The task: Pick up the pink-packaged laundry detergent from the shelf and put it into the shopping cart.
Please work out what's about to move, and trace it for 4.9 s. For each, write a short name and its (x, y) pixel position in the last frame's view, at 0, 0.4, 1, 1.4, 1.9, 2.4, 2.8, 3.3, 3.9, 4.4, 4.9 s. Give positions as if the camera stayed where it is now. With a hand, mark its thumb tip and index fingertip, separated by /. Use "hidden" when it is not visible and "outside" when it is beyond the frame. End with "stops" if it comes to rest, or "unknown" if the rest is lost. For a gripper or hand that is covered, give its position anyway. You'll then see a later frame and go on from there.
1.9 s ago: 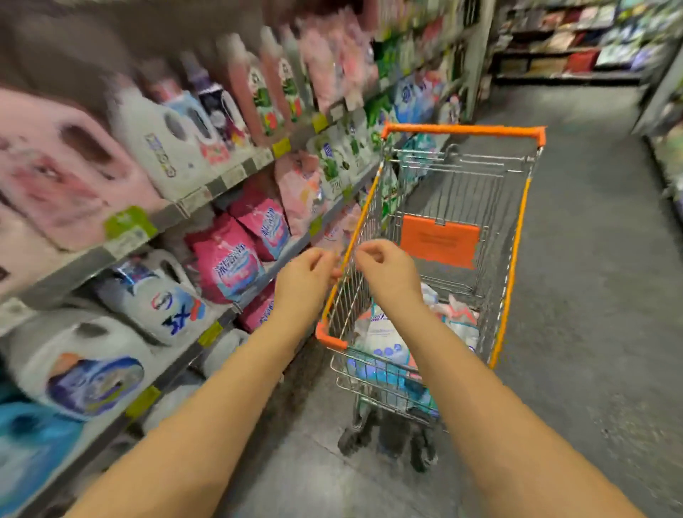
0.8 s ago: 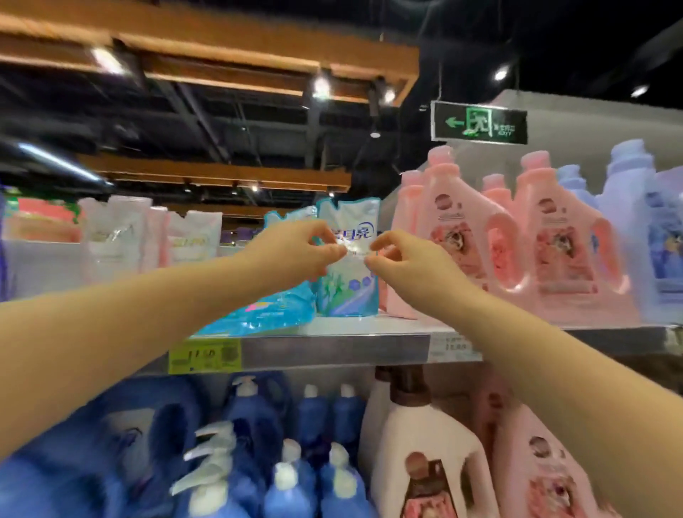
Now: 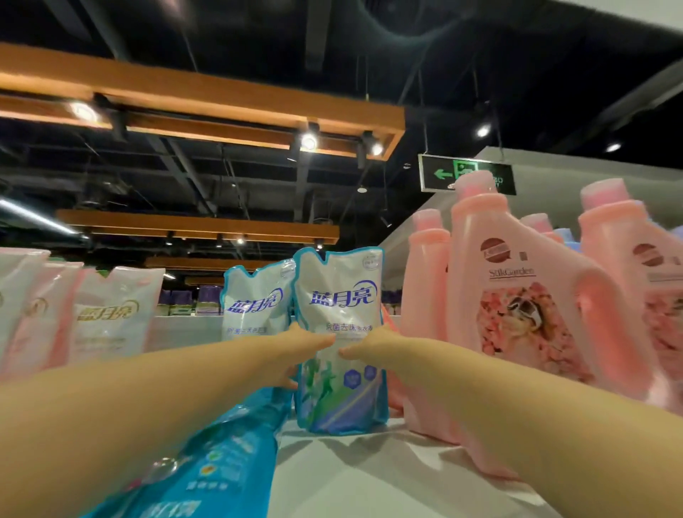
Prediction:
white and blue detergent pouch: (340, 342) (340, 343) (422, 221) hidden hidden hidden hidden hidden hidden hidden hidden
left hand: (343, 334)/(317, 332) (348, 343)/(317, 325) (405, 241)/(369, 215) unknown
right hand: (335, 353)/(372, 343) (329, 357)/(362, 333) (366, 265)/(385, 213) unknown

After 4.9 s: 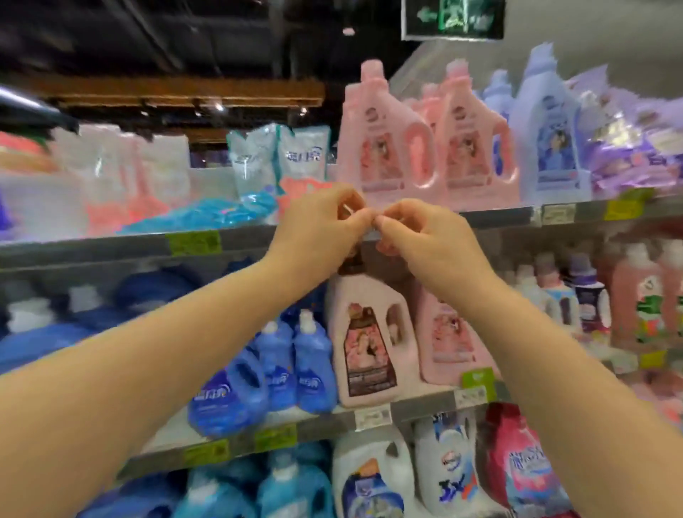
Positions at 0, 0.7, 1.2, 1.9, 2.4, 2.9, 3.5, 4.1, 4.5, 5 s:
pink and white detergent pouch: (302, 190) (302, 190) (309, 200) (299, 137) (346, 107) (596, 282) outside outside outside outside
left hand: (373, 207)/(369, 219) (270, 181)/(265, 161) (279, 196)/(276, 189) (301, 137)/(302, 132) (341, 104)/(343, 88) (646, 262)/(661, 247) outside outside outside outside
right hand: (376, 218)/(369, 230) (293, 189)/(283, 165) (301, 178)/(304, 179) (308, 94)/(303, 102) (346, 40)/(344, 54) (682, 211)/(667, 215) outside outside outside outside

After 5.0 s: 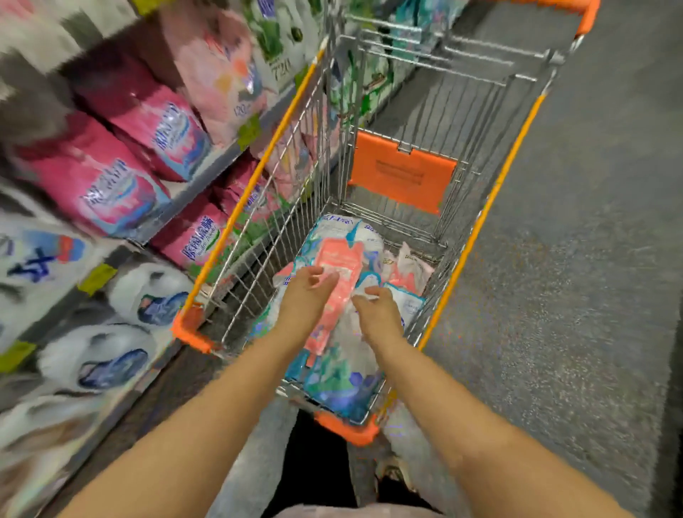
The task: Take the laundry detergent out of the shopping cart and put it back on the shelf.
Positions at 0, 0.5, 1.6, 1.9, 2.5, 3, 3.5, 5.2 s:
left hand: (335, 274)/(325, 272) outside unknown
right hand: (348, 295)/(359, 290) (64, 360)/(61, 337) unknown

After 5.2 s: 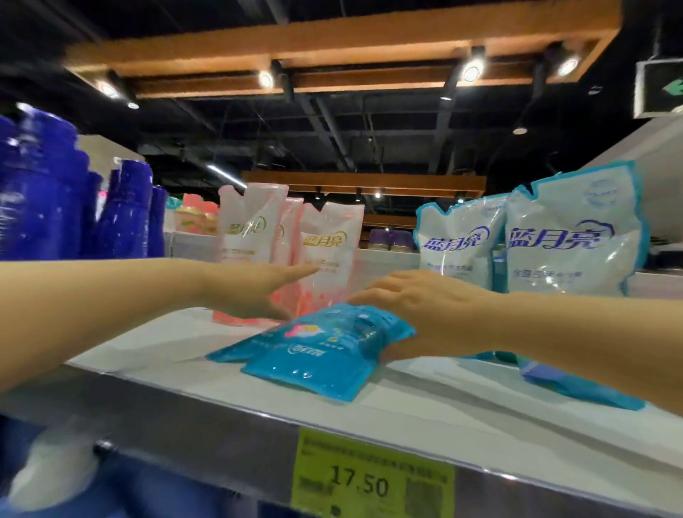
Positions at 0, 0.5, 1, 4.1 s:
white and blue detergent pouch: (320, 344) (312, 335) (347, 259) (378, 264)
right hand: (367, 354)/(336, 290) (351, 341)/(316, 325) (390, 191)/(385, 217) (439, 300)/(462, 255)

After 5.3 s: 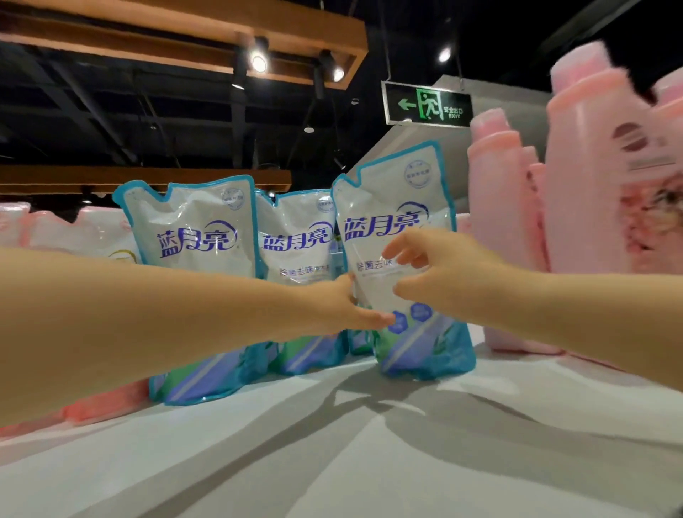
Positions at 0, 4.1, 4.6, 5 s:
left hand: (393, 319)/(373, 278) (435, 282)/(404, 259) unknown
right hand: (390, 282)/(371, 249) (488, 303)/(468, 301) unknown

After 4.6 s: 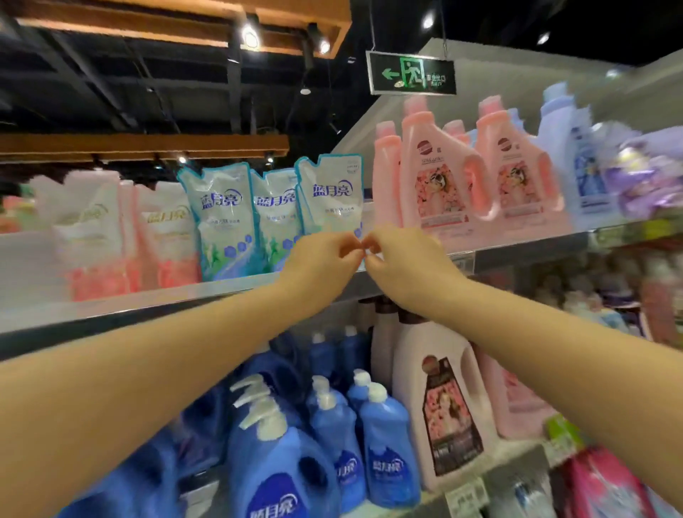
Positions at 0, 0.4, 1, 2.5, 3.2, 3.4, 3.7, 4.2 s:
pink and white detergent pouch: hidden hidden hidden outside outside outside hidden (543, 98)
left hand: (357, 247)/(361, 253) (475, 331)/(471, 336) outside outside outside outside outside (378, 166)/(375, 168)
right hand: (370, 250)/(359, 245) (495, 343)/(452, 336) outside outside outside outside outside (374, 174)/(398, 193)

